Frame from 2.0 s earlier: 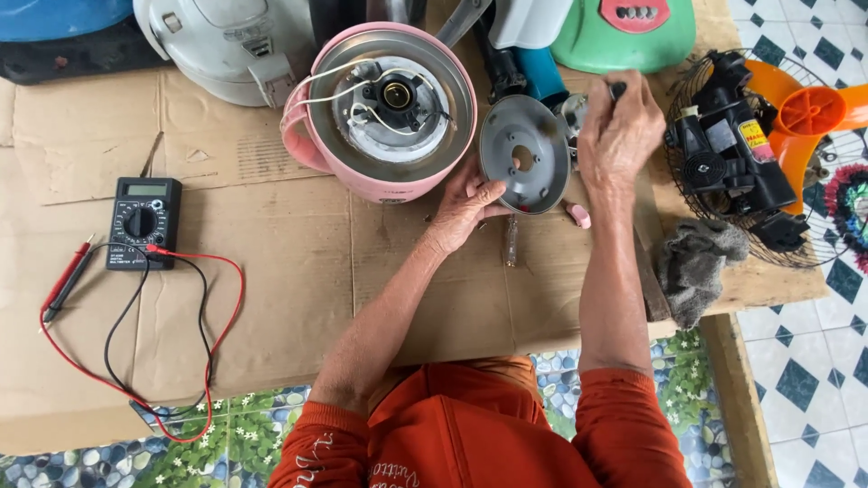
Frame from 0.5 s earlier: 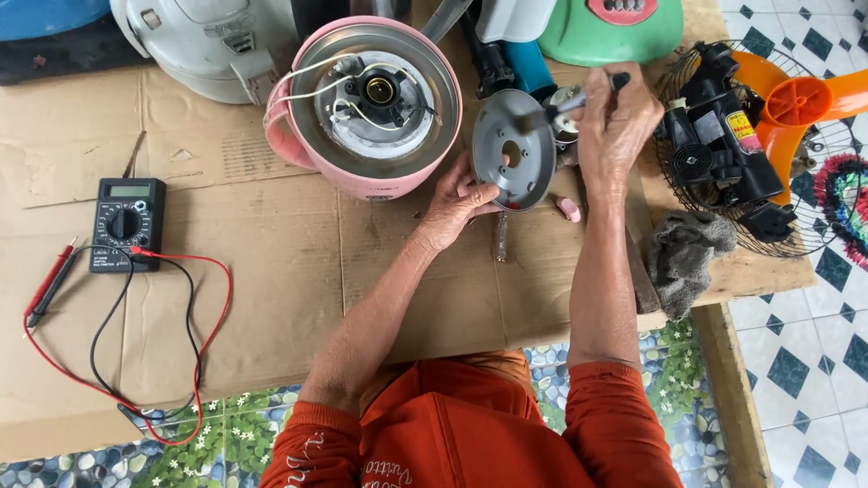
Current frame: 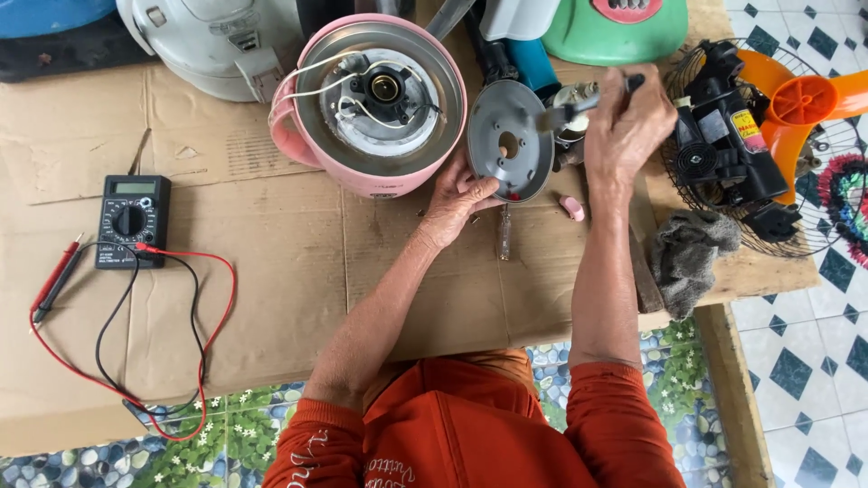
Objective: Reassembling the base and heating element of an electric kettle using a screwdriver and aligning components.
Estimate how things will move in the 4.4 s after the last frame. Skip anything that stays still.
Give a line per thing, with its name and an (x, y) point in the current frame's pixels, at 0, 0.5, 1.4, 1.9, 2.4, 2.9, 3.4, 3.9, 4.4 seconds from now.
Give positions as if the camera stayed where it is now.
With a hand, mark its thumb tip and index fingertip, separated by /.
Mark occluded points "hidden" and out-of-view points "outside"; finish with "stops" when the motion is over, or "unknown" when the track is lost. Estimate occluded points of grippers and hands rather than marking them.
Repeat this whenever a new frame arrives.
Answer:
round grey metal base cover: (510, 141) (508, 139) (508, 141) (506, 140) (523, 155) (531, 170) (521, 163) (511, 150) (517, 153)
small grey-handled paintbrush: (579, 107) (569, 132) (575, 117) (560, 156) (558, 108) (551, 112) (550, 113) (567, 158) (562, 107)
left hand: (494, 188)/(483, 142) (495, 187)/(482, 137) (492, 186)/(485, 141) (490, 176)/(476, 137) (493, 190)/(495, 148) (491, 193)/(503, 159) (486, 185)/(495, 156) (487, 179)/(482, 147) (488, 187)/(489, 146)
right hand: (612, 61)/(611, 77) (606, 91)/(599, 104) (598, 85)/(598, 90) (571, 114)/(572, 123) (594, 74)/(585, 79) (584, 69)/(574, 79) (577, 84)/(573, 91) (592, 105)/(584, 123) (606, 82)/(591, 86)

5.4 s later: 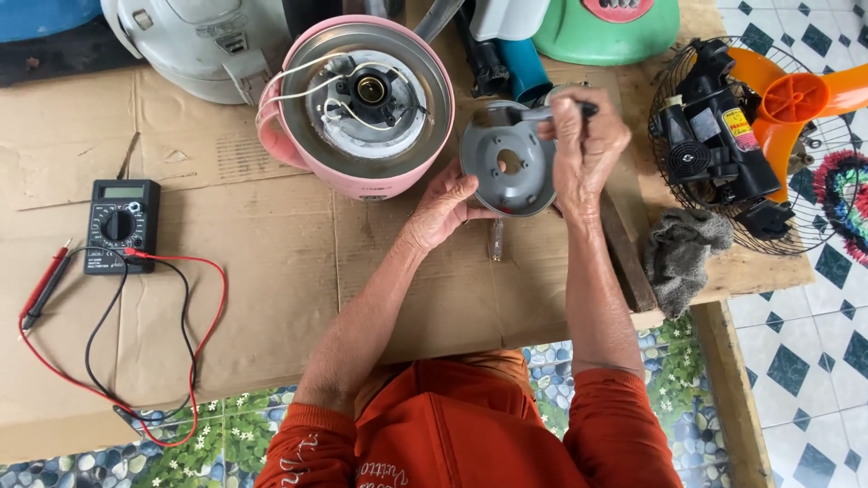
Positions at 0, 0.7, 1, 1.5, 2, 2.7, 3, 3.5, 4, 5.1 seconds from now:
round grey metal base cover: (510, 159) (502, 149) (501, 147) (495, 144) (495, 145) (505, 154) (512, 160) (523, 180) (508, 161) (501, 148)
small grey-handled paintbrush: (534, 114) (557, 118) (564, 126) (557, 152) (560, 156) (561, 150) (530, 148) (528, 141) (536, 176) (559, 236)
left hand: (474, 182)/(483, 152) (475, 182)/(477, 151) (474, 181)/(476, 148) (472, 175)/(466, 138) (473, 174)/(467, 137) (479, 182)/(477, 149) (480, 181)/(484, 156) (484, 189)/(493, 173) (478, 181)/(482, 153) (481, 178)/(471, 142)
right hand: (554, 99)/(554, 95) (591, 88)/(590, 101) (598, 98)/(597, 103) (600, 119)/(589, 132) (609, 127)/(591, 137) (604, 111)/(590, 121) (585, 105)/(565, 119) (597, 96)/(570, 108) (579, 133)/(568, 147) (583, 188)/(580, 192)

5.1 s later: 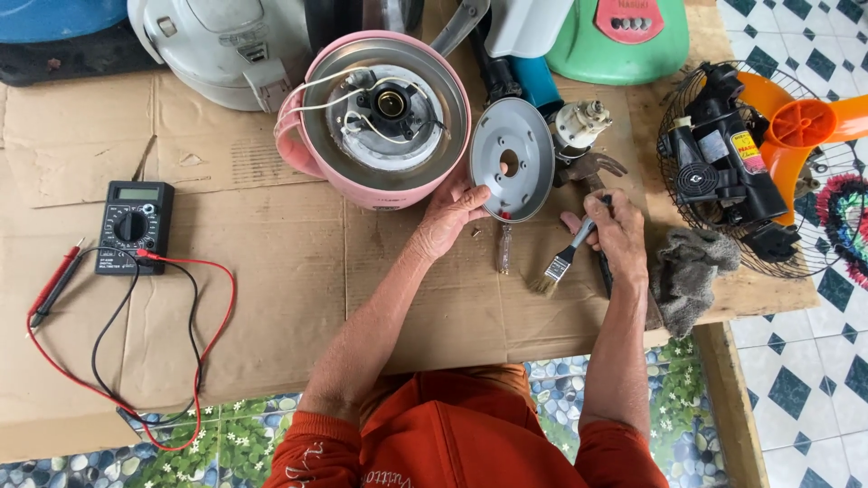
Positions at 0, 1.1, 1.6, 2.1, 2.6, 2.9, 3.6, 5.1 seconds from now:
round grey metal base cover: (511, 160) (535, 167) (546, 179) (561, 188) (558, 169) (489, 129) (402, 26) outside
small grey-handled paintbrush: (571, 248) (532, 253) stops
left hand: (491, 189)/(482, 153) (490, 191)/(495, 160) (494, 199)/(502, 176) (508, 209)/(514, 187) (506, 239)/(508, 161) (427, 186)/(411, 100) (315, 25)/outside outside
right hand: (592, 201)/(589, 205) (574, 212)/(580, 167) (616, 204)/(622, 174) (617, 215)/(619, 188) (614, 186)/(607, 161) (555, 138)/(545, 118) (511, 18)/outside outside

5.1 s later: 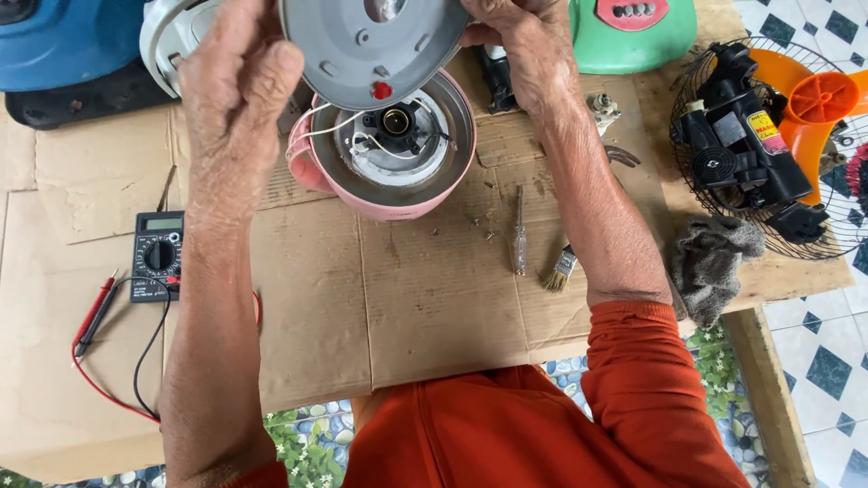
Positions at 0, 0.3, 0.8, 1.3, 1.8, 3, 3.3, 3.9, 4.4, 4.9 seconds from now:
round grey metal base cover: (377, 34) (392, 26) (391, 31) (369, 43) (397, 78) (397, 131) (395, 131) (388, 130) stops
left hand: (303, 55)/outside (322, 76)/outside (324, 110)/(304, 31) (312, 114)/(293, 43) (328, 137)/(330, 98) (343, 194)/(351, 164) (342, 193)/(348, 160) (354, 203)/(307, 126) (353, 210)/(293, 170) (386, 230)/(320, 178)
right hand: outside outside (477, 11)/outside (467, 18)/(463, 10) (502, 29)/(433, 24) (473, 128)/(444, 55) (471, 132)/(440, 57) (457, 113)/(429, 60) (453, 101)/(438, 58) (478, 83)/(439, 91)

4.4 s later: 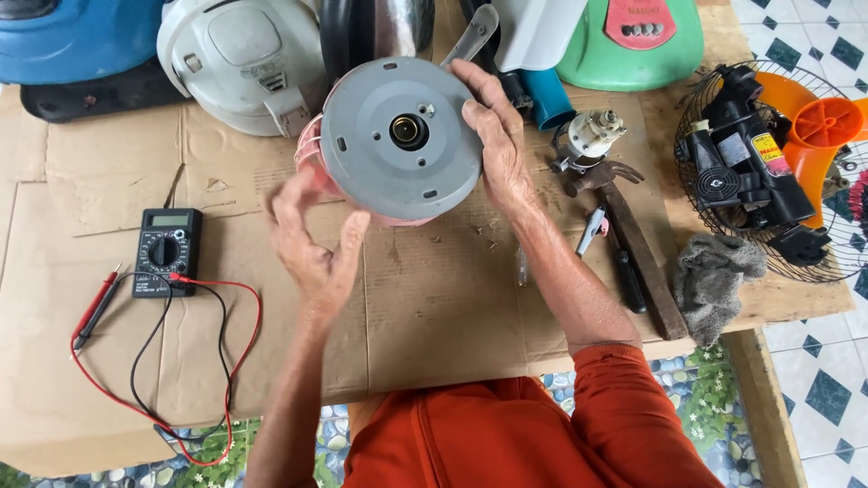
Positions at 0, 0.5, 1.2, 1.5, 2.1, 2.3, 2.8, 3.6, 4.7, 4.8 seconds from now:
round grey metal base cover: (403, 137) (401, 141) (395, 146) (387, 169) (370, 160) (371, 162) (340, 146) (279, 104) (235, 93) (234, 94)
pink electric kettle body: (400, 146) (398, 151) (392, 158) (388, 180) stops
left hand: (366, 211)/(311, 169) (396, 232)/(334, 179) (398, 234)/(327, 184) (376, 250)/(319, 192) (359, 235)/(283, 171) (360, 235)/(287, 170) (310, 231)/(244, 153) (223, 168)/(187, 96) (217, 138)/(182, 68) (218, 138)/(183, 70)
right hand: (467, 110)/(454, 68) (491, 94)/(452, 100) (486, 106)/(454, 107) (485, 138)/(450, 140) (466, 153)/(444, 119) (467, 156)/(441, 120) (455, 147)/(428, 98) (400, 110)/(374, 66) (367, 126)/(332, 83) (370, 124)/(334, 85)

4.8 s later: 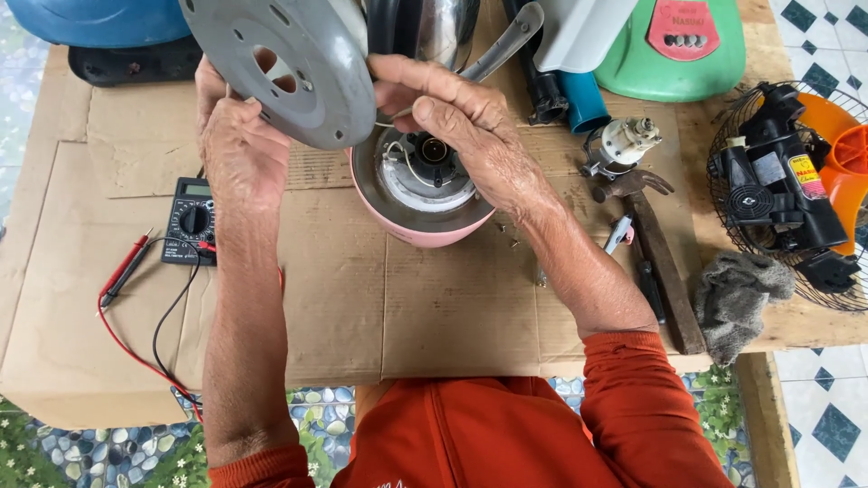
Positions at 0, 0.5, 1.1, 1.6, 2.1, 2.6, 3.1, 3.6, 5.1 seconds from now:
round grey metal base cover: (278, 68) (274, 76) (331, 27) (369, 75) (373, 45) (459, 59) (507, 78) (525, 98) (515, 158)
left hand: (255, 112)/(227, 39) (264, 119)/(229, 59) (275, 119)/(176, 45) (383, 91)/(355, 62) (365, 86)/(323, 52) (446, 107)/(413, 74) (466, 159)/(449, 90) (466, 169)/(450, 101) (331, 155)/(360, 119)
right hand: (417, 111)/(382, 67) (398, 132)/(380, 83) (395, 64)/(388, 42) (391, 72)/(365, 50) (444, 46)/outside (528, 12)/(523, 8) (570, 35)/(570, 3) (520, 112)/(588, 6) (519, 153)/(509, 129)

